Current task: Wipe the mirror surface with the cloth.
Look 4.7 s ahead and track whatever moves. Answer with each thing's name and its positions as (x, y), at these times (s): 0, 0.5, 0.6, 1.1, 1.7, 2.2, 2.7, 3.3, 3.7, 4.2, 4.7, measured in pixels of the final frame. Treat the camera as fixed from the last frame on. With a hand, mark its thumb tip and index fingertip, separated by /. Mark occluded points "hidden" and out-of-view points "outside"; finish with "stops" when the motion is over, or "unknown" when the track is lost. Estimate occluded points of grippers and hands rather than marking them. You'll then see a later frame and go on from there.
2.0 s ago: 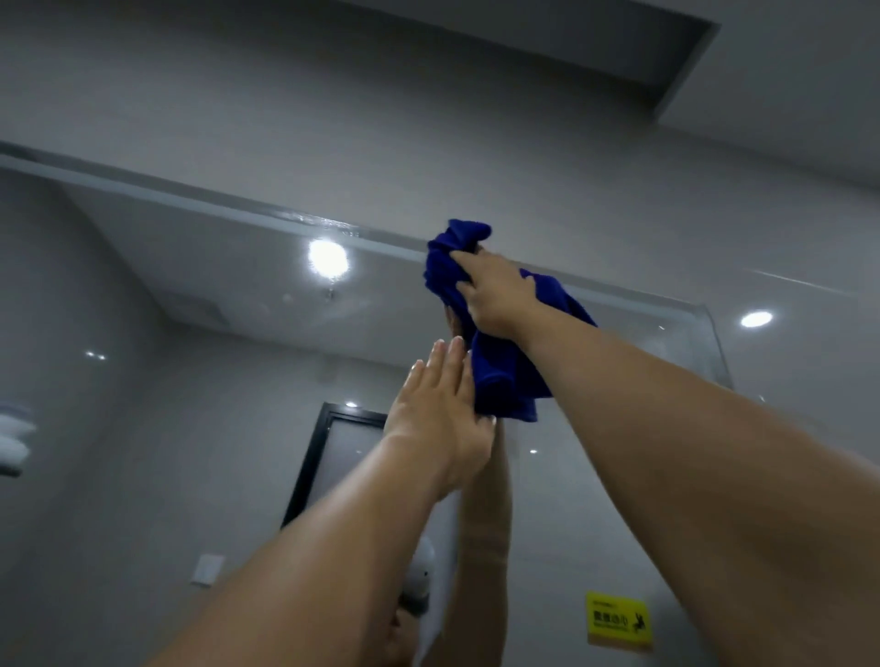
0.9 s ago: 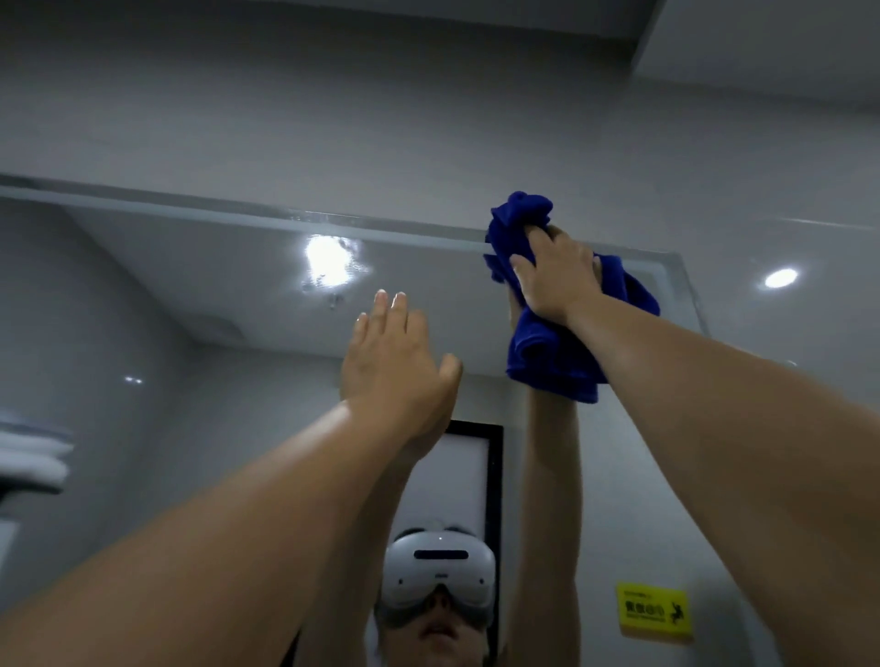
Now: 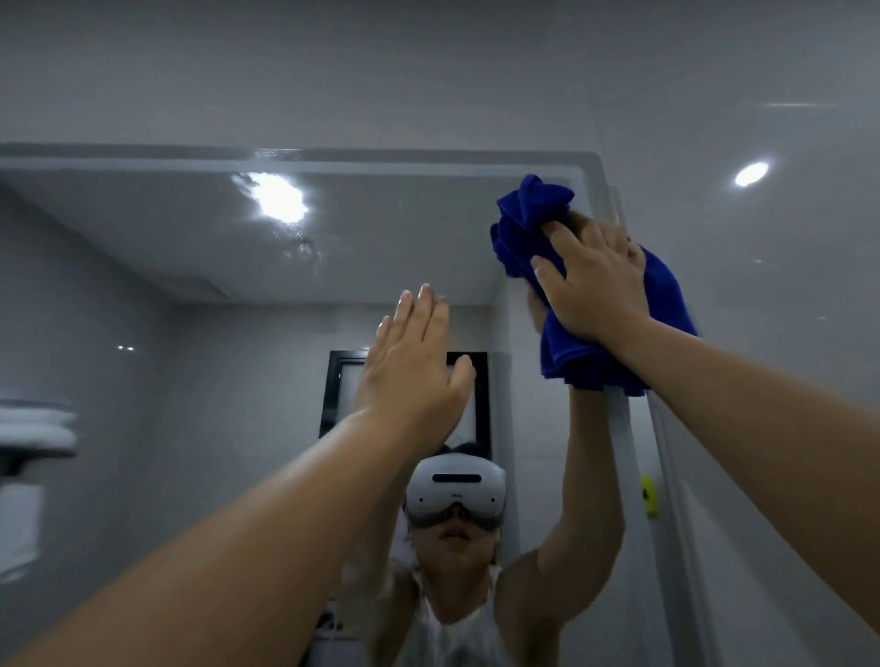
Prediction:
blue cloth: (584, 292) (567, 375) (529, 361) (383, 538) (553, 468) (594, 518) (408, 438) outside outside outside outside
left hand: (465, 346)/(441, 283) (407, 449)/(383, 369) (379, 460)/(355, 374) (301, 591)/(287, 446) (396, 600)/(369, 473) (417, 641)/(393, 505) (234, 655)/(228, 520) outside outside outside outside
right hand: (540, 256)/(542, 223) (497, 330)/(504, 297) (457, 316)/(464, 286) (281, 605)/(262, 512) (488, 441)/(491, 395) (530, 476)/(540, 436) (343, 413)/(350, 368) outside outside outside outside

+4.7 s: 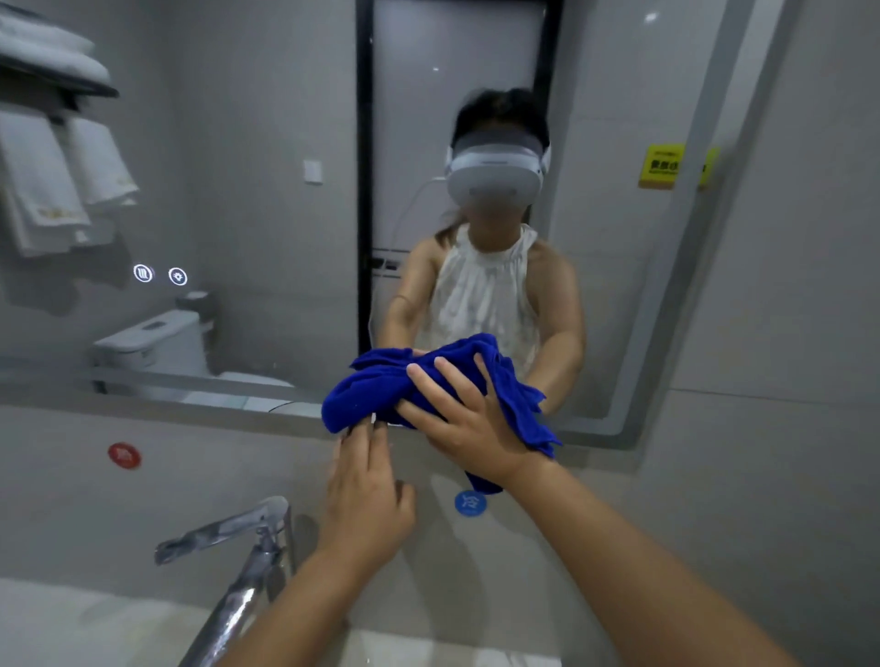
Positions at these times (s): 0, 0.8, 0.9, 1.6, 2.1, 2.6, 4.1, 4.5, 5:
blue cloth: (447, 399) (674, 215) (677, 186) (435, 190) (431, 199) (235, 178) outside outside outside
left hand: (398, 490)/(378, 422) (522, 405)/(516, 317) (498, 402)/(494, 314) (337, 334)/(306, 239) (288, 318)/(251, 216) (87, 276)/(27, 167) outside outside outside
right hand: (426, 399)/(404, 383) (621, 181)/(644, 138) (634, 164)/(669, 119) (382, 162)/(398, 112) (380, 169)/(398, 117) (182, 157)/(160, 92) outside outside outside

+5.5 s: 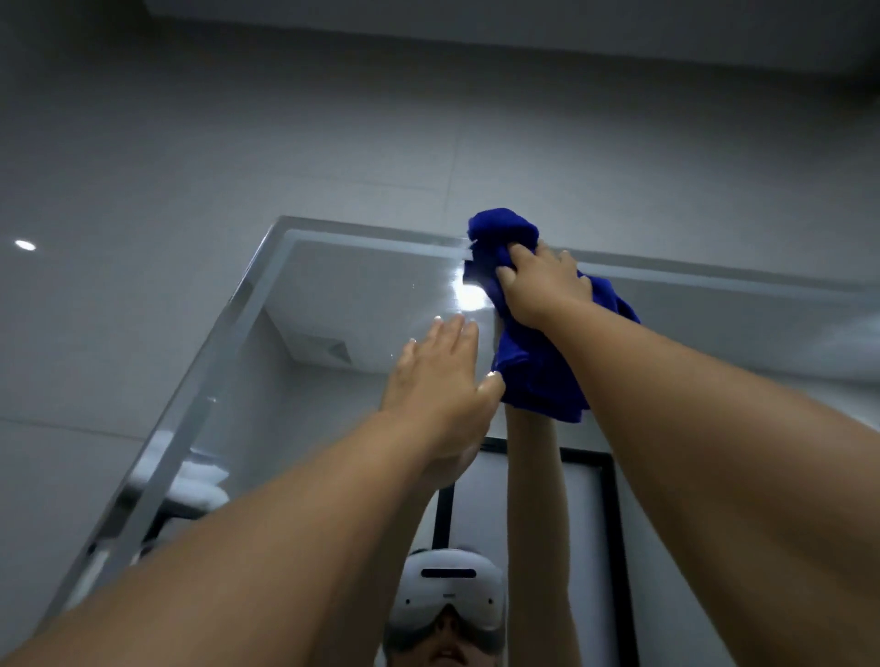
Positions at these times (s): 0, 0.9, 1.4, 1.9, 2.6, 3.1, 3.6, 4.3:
blue cloth: (539, 319) (389, 283) (470, 294) (528, 306) (810, 356) outside outside outside
left hand: (493, 365)/(472, 307) (401, 357)/(409, 311) (412, 357)/(398, 296) (442, 350)/(422, 293) (824, 405)/(782, 341) outside/(859, 362) outside (766, 457)/(724, 377)
right hand: (505, 266)/(510, 260) (347, 244)/(351, 228) (435, 246)/(444, 223) (495, 255)/(505, 234) (777, 299)/(785, 276) outside outside outside

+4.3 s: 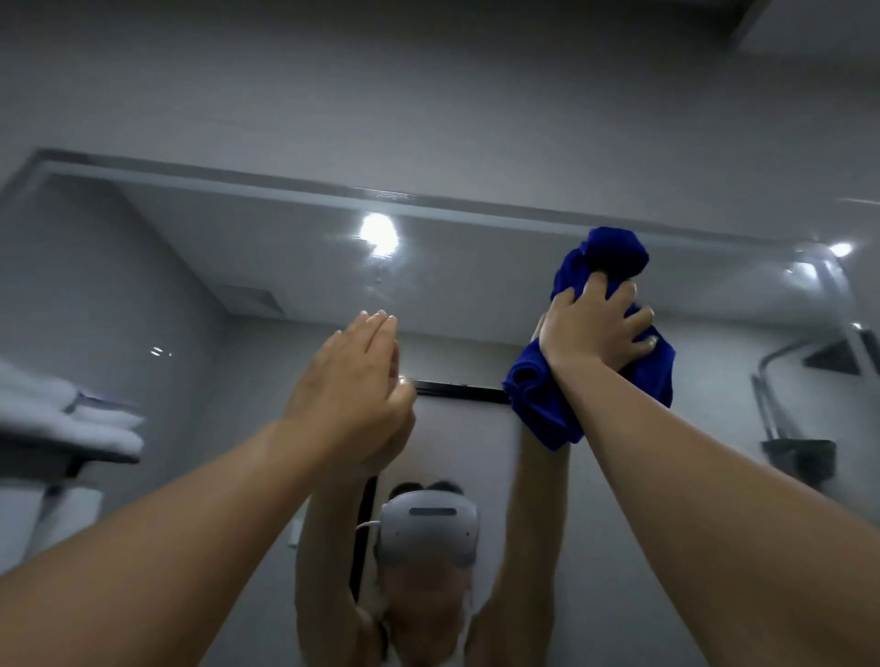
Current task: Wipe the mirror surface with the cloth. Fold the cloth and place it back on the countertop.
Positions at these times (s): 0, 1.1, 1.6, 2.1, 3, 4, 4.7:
blue cloth: (594, 337) (100, 262) outside outside hidden hidden hidden
left hand: (411, 368)/(398, 301) outside outside outside unknown
right hand: (574, 292)/(596, 276) (38, 218)/(68, 203) outside outside outside unknown

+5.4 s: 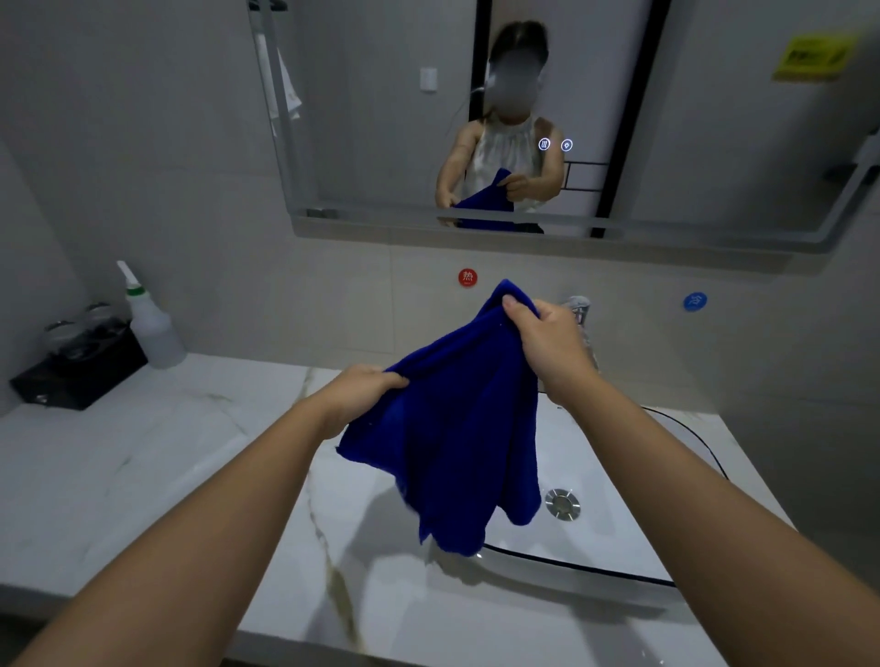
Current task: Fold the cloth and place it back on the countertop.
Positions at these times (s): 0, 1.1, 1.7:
blue cloth: (461, 419) (449, 465) (437, 475)
left hand: (408, 381)/(406, 398) (426, 359)/(439, 382) (386, 431)/(391, 439)
right hand: (507, 294)/(499, 320) (431, 412)/(436, 400) (431, 407)/(429, 407)

